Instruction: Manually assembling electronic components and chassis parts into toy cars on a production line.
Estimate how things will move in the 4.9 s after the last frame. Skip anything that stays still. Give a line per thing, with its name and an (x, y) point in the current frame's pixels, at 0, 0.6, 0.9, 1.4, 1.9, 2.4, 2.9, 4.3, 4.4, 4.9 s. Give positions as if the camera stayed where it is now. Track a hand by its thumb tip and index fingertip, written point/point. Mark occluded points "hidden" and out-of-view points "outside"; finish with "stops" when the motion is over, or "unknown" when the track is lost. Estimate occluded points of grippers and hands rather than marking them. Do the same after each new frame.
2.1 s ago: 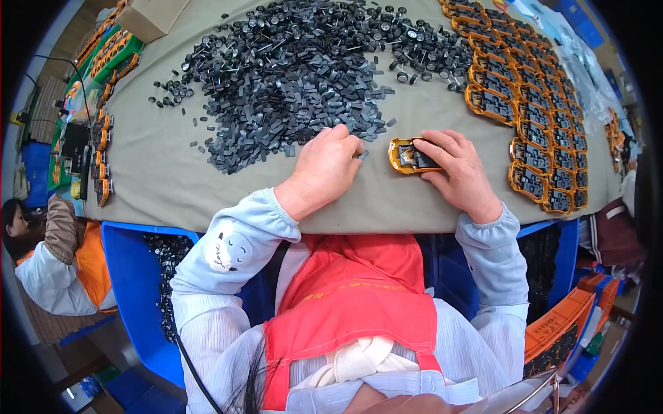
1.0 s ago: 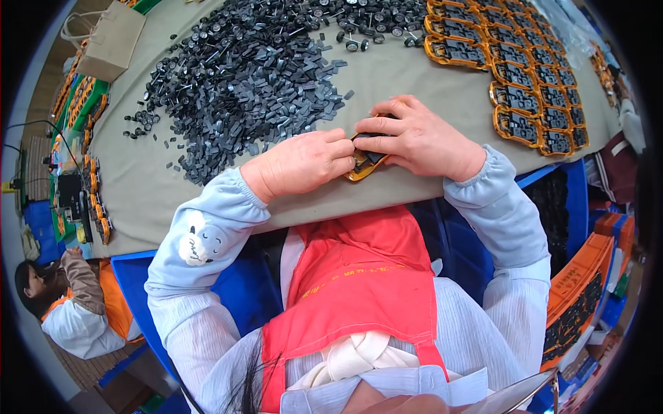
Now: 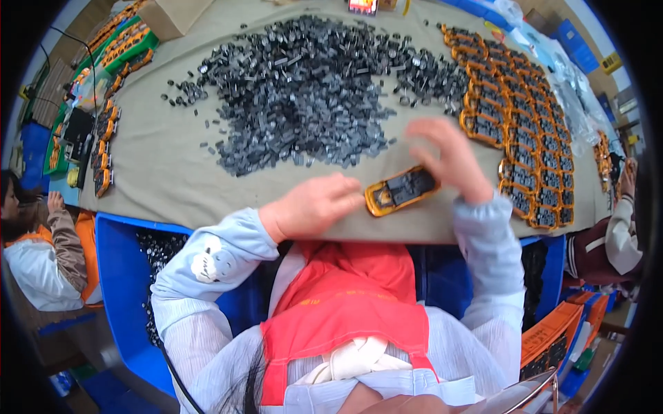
orange toy car body: (402, 190) (405, 189) (400, 192) (400, 194) (400, 194) (400, 194) (403, 193) (372, 189) stops
metal axle with black wheels: hidden hidden hidden hidden (425, 96) (428, 177) (423, 182) (386, 190) stops
metal axle with black wheels: hidden hidden hidden hidden (238, 92) (235, 83) (311, 203) (352, 186) stops
left hand: (348, 208)/(361, 201) (355, 211)/(372, 202) (356, 215)/(362, 208) (330, 203)/(339, 195) (238, 93)/(237, 88) (236, 85)/(236, 90) (308, 221)/(308, 209) (340, 199)/(366, 170) stops
right hand: (416, 153)/(409, 132) (414, 143)/(406, 118) (418, 209)/(406, 177) (418, 125)/(414, 108) (428, 96)/(427, 84) (441, 196)/(437, 185) (432, 201)/(426, 176) (527, 261)/(532, 259) (521, 254)/(527, 251) (526, 265)/(528, 262)

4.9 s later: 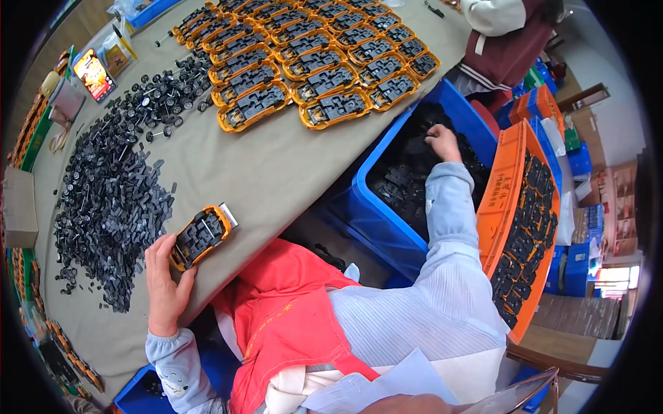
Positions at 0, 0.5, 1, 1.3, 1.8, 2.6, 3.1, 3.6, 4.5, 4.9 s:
orange toy car body: (201, 237) (200, 234) (200, 234) (203, 235) (210, 239) (221, 229) (225, 230) (210, 228) (527, 187) (535, 214)
black chassis plate: hidden (267, 207) (244, 254) (239, 221) (199, 242) (212, 233) (216, 233) (205, 235) (537, 203) (536, 215)
left hand: (190, 270)/(175, 236) (233, 238)/(228, 210) (215, 267)/(211, 241) (199, 267)/(168, 239) (204, 263)/(171, 228) (212, 258)/(197, 242) (210, 261)/(200, 243) (204, 244)/(201, 224) (183, 224)/(187, 213) (179, 221)/(185, 220)
right hand: (429, 137)/(430, 132) (296, 173)/(289, 167) (252, 217)/(255, 232) (264, 240)/(249, 218) (227, 240)/(199, 230) (242, 236)/(213, 198) (221, 224)/(224, 213) (212, 222)/(203, 196) (539, 216)/(531, 200) (540, 212)/(537, 215)

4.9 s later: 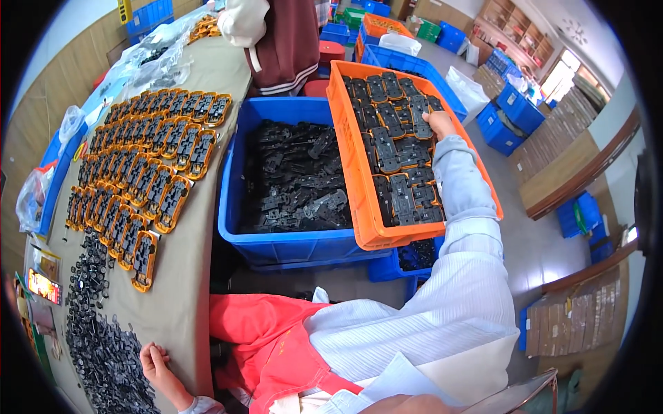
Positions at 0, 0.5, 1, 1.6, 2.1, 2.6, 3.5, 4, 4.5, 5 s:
orange toy car body: (422, 116) (400, 111) hidden hidden hidden hidden hidden hidden hidden hidden
orange toy car body: (144, 261) (144, 261) (144, 261) (149, 318) (149, 322) (158, 335) (162, 342) stops
black chassis plate: (422, 116) (399, 111) hidden hidden hidden hidden hidden hidden hidden hidden
metal axle with black wheels: hidden hidden hidden hidden hidden hidden hidden hidden (108, 279) (144, 304)
left hand: (153, 347)/(156, 344) (154, 355)/(156, 352) (177, 377)/(174, 374) (165, 383)/(160, 380) (164, 365)/(159, 364) (168, 375)/(163, 370) (182, 369)/(178, 361) (188, 371)/(184, 366) outside outside
right hand: (421, 111)/(423, 115) (400, 103)/(407, 105) (179, 190)/(161, 183) (167, 303)/(138, 300) (169, 311)/(139, 307) (174, 316)/(146, 322) (172, 323)/(149, 335) (171, 328)/(149, 338) (118, 277)/(114, 282) (153, 295)/(143, 298)

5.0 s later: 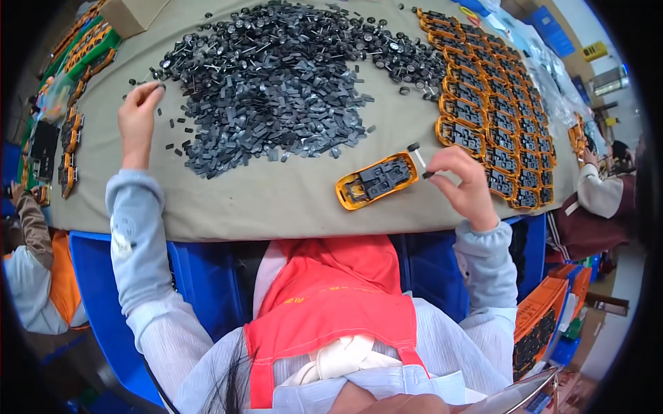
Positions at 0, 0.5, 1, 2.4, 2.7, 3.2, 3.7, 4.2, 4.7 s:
orange toy car body: (377, 181) (379, 181) (372, 187) (366, 197) (365, 197) (363, 194) (363, 199) stops
metal axle with black wheels: (421, 160) (402, 174) (395, 186) (387, 191) (387, 192) (386, 189) (384, 193) stops
metal axle with black wheels: (159, 89) (251, 206) (343, 189) (337, 202) stops
left hand: (160, 91)/(158, 87) (248, 225)/(250, 213) (342, 204)/(357, 166) (317, 217)/(319, 212) (318, 217)/(320, 211) (314, 213)/(316, 208) (307, 223)/(318, 216) (304, 213)/(324, 207) (297, 205)/(313, 192)
right hand: (434, 175)/(433, 164) (416, 187)/(410, 172) (402, 200)/(394, 169) (394, 206)/(378, 170) (396, 208)/(377, 170) unknown

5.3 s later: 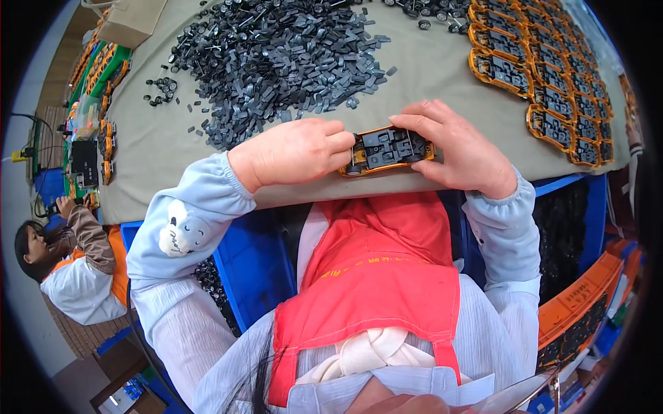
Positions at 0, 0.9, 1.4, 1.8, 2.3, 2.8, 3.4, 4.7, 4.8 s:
orange toy car body: (385, 151) (377, 146) (380, 144) (380, 146) (376, 151) (370, 147) (357, 136) (367, 142) (367, 142)
black chassis plate: hidden hidden hidden hidden hidden hidden (526, 205) (487, 145) (497, 141)
metal axle with black wheels: (411, 145) (405, 141) (406, 140) (406, 143) (402, 145) (390, 142) (369, 130) (394, 137) (394, 137)
metal axle with black wheels: (353, 154) (347, 147) (347, 150) (346, 149) (345, 155) (341, 150) (322, 140) (336, 148) (336, 148)
left hand: (332, 167)/(337, 159) (308, 159)/(330, 146) (325, 171)/(332, 164) (324, 162)/(329, 155) (320, 178)/(332, 162) (344, 168)/(347, 120) (324, 158)/(329, 110) (427, 179)/(420, 148) (422, 182)/(413, 148)
right hand: (425, 165)/(397, 119) (418, 162)/(391, 116) (419, 161)/(390, 116) (419, 162)/(389, 117) (417, 165)/(387, 120) (398, 165)/(386, 113) (525, 211)/(533, 208) (483, 177)/(487, 120) (483, 177)/(487, 121)

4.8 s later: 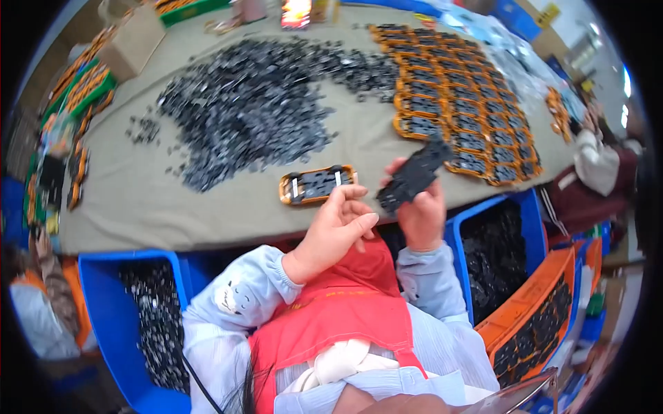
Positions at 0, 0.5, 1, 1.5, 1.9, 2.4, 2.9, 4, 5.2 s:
orange toy car body: (318, 185) (313, 187) (309, 192) (324, 189) (327, 186) (327, 188) (325, 185) (330, 191) (328, 171)
black chassis plate: (413, 174) (321, 184) (313, 189) (327, 187) (329, 187) (328, 190) (328, 186) (330, 193) (331, 171)
left hand: (360, 212)/(351, 189) (301, 207)/(300, 161) (305, 209)/(302, 162) (314, 205)/(317, 182) (314, 206)/(317, 185) (318, 198)/(320, 174) (324, 201)/(324, 168) (332, 194)/(327, 187) (315, 191)/(328, 170)
right hand: (406, 201)/(405, 162) (350, 190)/(333, 171) (339, 206)/(316, 181) (353, 209)/(345, 164) (353, 188)/(351, 171) (344, 184)/(342, 174) (342, 202)/(334, 168) (350, 165)/(344, 153) (343, 179)/(345, 164)

